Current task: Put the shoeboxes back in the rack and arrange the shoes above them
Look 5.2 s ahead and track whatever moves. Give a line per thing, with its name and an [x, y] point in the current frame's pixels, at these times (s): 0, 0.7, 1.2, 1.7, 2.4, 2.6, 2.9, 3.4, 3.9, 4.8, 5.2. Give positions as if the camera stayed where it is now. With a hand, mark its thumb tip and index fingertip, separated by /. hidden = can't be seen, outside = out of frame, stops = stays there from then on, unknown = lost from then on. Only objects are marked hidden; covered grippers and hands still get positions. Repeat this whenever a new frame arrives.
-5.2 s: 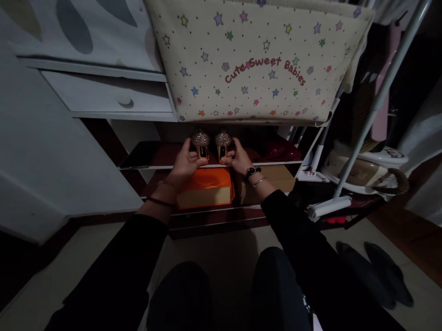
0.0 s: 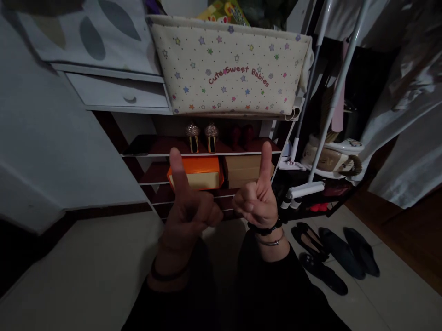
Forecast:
brown cardboard shoebox: [245, 171] [245, 171] [245, 171] [245, 171] [245, 171] [245, 171] [245, 171] [245, 171] [245, 171] [256, 182] [279, 186]
left hand: [211, 223]/[176, 156] [205, 249]/[179, 178] [219, 244]/[221, 240] [224, 248]/[226, 250] [226, 249]/[226, 246] [223, 252]/[225, 245] [221, 247]/[221, 244] [214, 250]/[216, 246] [214, 246]/[216, 244] [222, 216]/[220, 209] [215, 210]/[211, 206]
right hand: [242, 206]/[260, 149] [248, 227]/[255, 170] [227, 243]/[232, 241] [223, 244]/[226, 244] [226, 243]/[229, 242] [224, 242]/[227, 242] [225, 243]/[229, 242] [222, 238]/[223, 239] [239, 202]/[243, 188] [262, 208]/[257, 200] [282, 227]/[311, 208]

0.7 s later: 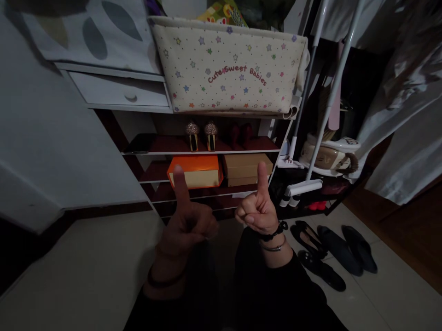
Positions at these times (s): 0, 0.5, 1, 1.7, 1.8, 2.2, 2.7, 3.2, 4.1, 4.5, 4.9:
brown cardboard shoebox: [245, 169] [245, 169] [245, 169] [245, 169] [245, 169] [245, 169] [245, 169] [245, 169] [254, 178] [277, 182] [268, 188]
left hand: [205, 237]/[179, 171] [218, 240]/[220, 237] [223, 244]/[225, 246] [225, 245]/[225, 242] [222, 248]/[224, 241] [220, 243]/[220, 240] [213, 245]/[215, 242] [214, 242]/[216, 241] [222, 213]/[219, 207] [215, 206]/[210, 204] [215, 208]/[210, 205]
right hand: [246, 218]/[253, 165] [227, 239]/[231, 237] [222, 240]/[225, 241] [225, 239]/[228, 239] [223, 239]/[226, 238] [224, 239]/[228, 238] [221, 234]/[222, 236] [238, 199]/[242, 185] [260, 204]/[255, 196] [280, 222]/[308, 203] [287, 215]/[284, 206]

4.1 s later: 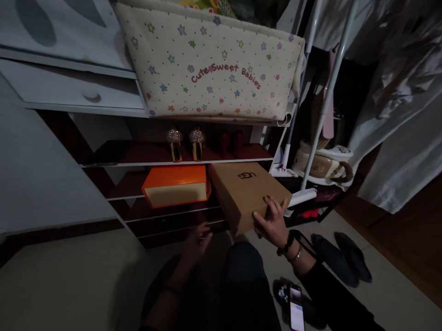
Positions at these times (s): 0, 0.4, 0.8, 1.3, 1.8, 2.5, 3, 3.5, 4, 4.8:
dark red high heel: [238, 141] [238, 141] [238, 141] [238, 141] [238, 141] [238, 141] [238, 141] [241, 141] [256, 151] [256, 151]
brown cardboard shoebox: [249, 193] [274, 197] [264, 203] [255, 203] [244, 179] [244, 181] [235, 181] stops
orange shoebox: [176, 186] [176, 186] [176, 186] [176, 186] [176, 186] [176, 186] [165, 188] [152, 190] [138, 192] [138, 192]
left hand: [211, 233]/[208, 225] [203, 226]/[197, 222] [203, 228]/[197, 223] [203, 223]/[198, 219] [195, 201]/[196, 202] [193, 202]/[194, 202] unknown
right hand: [256, 222]/[250, 214] [279, 244]/[309, 220] [287, 234]/[282, 222] [279, 222]/[272, 219] [260, 175]/[261, 180] [258, 182]/[259, 185] [248, 205]/[250, 207] [234, 147]/[231, 133] [229, 153]/[223, 136] [209, 146]/[210, 132]

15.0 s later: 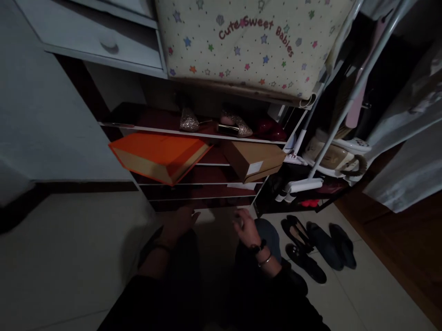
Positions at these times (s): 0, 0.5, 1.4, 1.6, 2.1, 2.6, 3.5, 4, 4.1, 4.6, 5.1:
left hand: [198, 210]/[198, 206] [202, 226]/[196, 225] [199, 243]/[192, 232] [204, 237]/[198, 229] [196, 227]/[191, 224] [185, 230]/[181, 226] [224, 225]/[223, 220] [207, 225]/[204, 221] [203, 225]/[200, 222] [183, 224]/[181, 223] [184, 223]/[184, 221]
right hand: [234, 222]/[231, 213] [237, 259]/[232, 252] [244, 224]/[247, 219] [228, 230]/[229, 225] [221, 232]/[222, 228] unknown

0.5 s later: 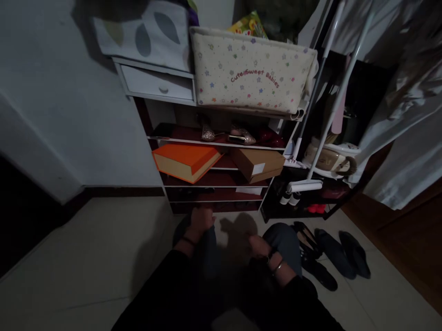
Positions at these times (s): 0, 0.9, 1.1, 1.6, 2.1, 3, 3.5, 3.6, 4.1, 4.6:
left hand: [215, 218]/[210, 218] [214, 225]/[209, 217] [218, 222]/[213, 217] [211, 218]/[207, 216] [202, 219]/[199, 217] [234, 217]/[232, 214] [220, 216]/[217, 214] [216, 216]/[214, 214] [201, 216]/[199, 215] [202, 215]/[201, 215]
right hand: [245, 248]/[241, 243] [251, 219]/[253, 217] [237, 223]/[238, 220] [231, 225]/[232, 222] unknown

